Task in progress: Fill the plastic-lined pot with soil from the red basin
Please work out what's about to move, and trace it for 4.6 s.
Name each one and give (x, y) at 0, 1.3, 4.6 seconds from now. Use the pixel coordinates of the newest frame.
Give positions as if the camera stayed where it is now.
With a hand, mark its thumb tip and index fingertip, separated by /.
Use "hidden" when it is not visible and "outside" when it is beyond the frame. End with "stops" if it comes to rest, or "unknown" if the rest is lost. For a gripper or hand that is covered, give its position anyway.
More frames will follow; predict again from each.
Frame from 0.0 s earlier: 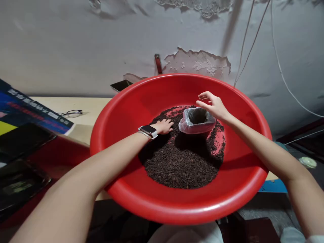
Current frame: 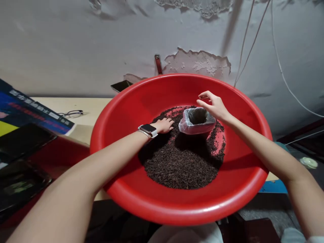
left hand: (173, 128)/(174, 123) (159, 161)/(169, 147) (172, 148)/(172, 148)
right hand: (197, 102)/(198, 99) (197, 107)/(196, 106) (178, 185)/(163, 163)

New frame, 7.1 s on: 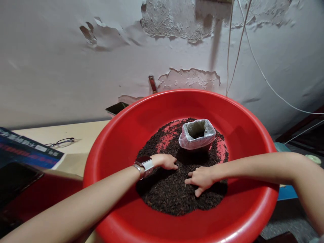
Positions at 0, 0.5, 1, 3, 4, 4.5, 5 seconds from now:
dark loose soil: (176, 191) (193, 129) (173, 193) (173, 193) (173, 193) (197, 122) (174, 192)
right hand: (196, 200)/(185, 184) (190, 134)/(186, 130) (185, 201)/(176, 181) (198, 207)/(172, 184) (198, 195)/(185, 182) (192, 129)/(190, 119) (189, 202)/(173, 180)

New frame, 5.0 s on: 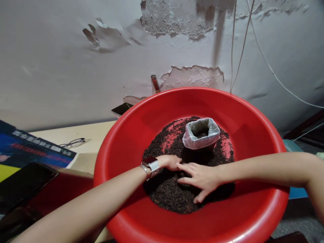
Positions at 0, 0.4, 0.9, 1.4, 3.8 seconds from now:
left hand: (182, 169)/(181, 166) (183, 170)/(180, 165) (181, 166)/(179, 165) (182, 167)/(179, 165) (192, 172)/(202, 162)
right hand: (195, 200)/(179, 178) (204, 208)/(187, 179) (207, 202)/(185, 185) (212, 208)/(192, 182) (207, 104)/(206, 106)

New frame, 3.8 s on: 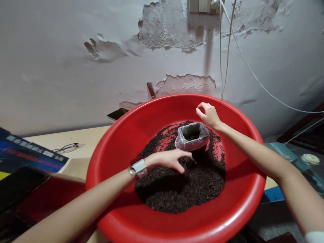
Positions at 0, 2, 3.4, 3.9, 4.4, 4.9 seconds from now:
dark loose soil: (180, 186) (180, 186) (180, 186) (180, 186) (180, 186) (179, 149)
left hand: (181, 174)/(192, 165) (178, 126)/(177, 126) (183, 137)/(185, 134) (183, 138)/(185, 134) (185, 139)/(183, 139) (180, 140)/(180, 140)

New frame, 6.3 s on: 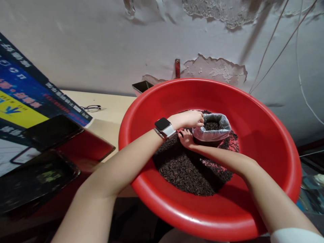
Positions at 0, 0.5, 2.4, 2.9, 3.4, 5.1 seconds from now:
left hand: (203, 125)/(199, 129) (203, 125)/(201, 129) (203, 123)/(205, 117) stops
right hand: (178, 135)/(175, 134) (168, 158)/(168, 145) (216, 151)/(215, 150) unknown

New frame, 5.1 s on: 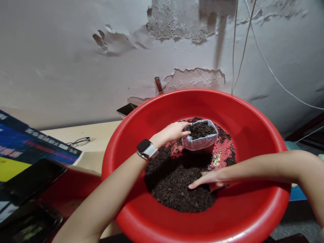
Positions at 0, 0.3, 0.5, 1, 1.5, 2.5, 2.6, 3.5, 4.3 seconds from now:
translucent plastic liner bag: (200, 136) (200, 136) (200, 136) (200, 136) (200, 136) (200, 136) (200, 136) (201, 128) (203, 119)
dark loose soil: (180, 187) (184, 175) (183, 160) (197, 125) (181, 187) stops
left hand: (190, 133)/(191, 124) (190, 133)/(191, 124) (190, 133)/(191, 124) (190, 133)/(193, 125) (190, 133)/(191, 124) (192, 130)/(193, 122) (196, 128)/(196, 120) (188, 119)/(183, 124) (184, 110)/(176, 119)
right hand: (191, 190)/(192, 186) (184, 190)/(181, 176) (177, 174)/(176, 161) (194, 130)/(193, 120) (185, 181)/(183, 163) (181, 184)/(177, 173) (187, 182)/(184, 170) unknown

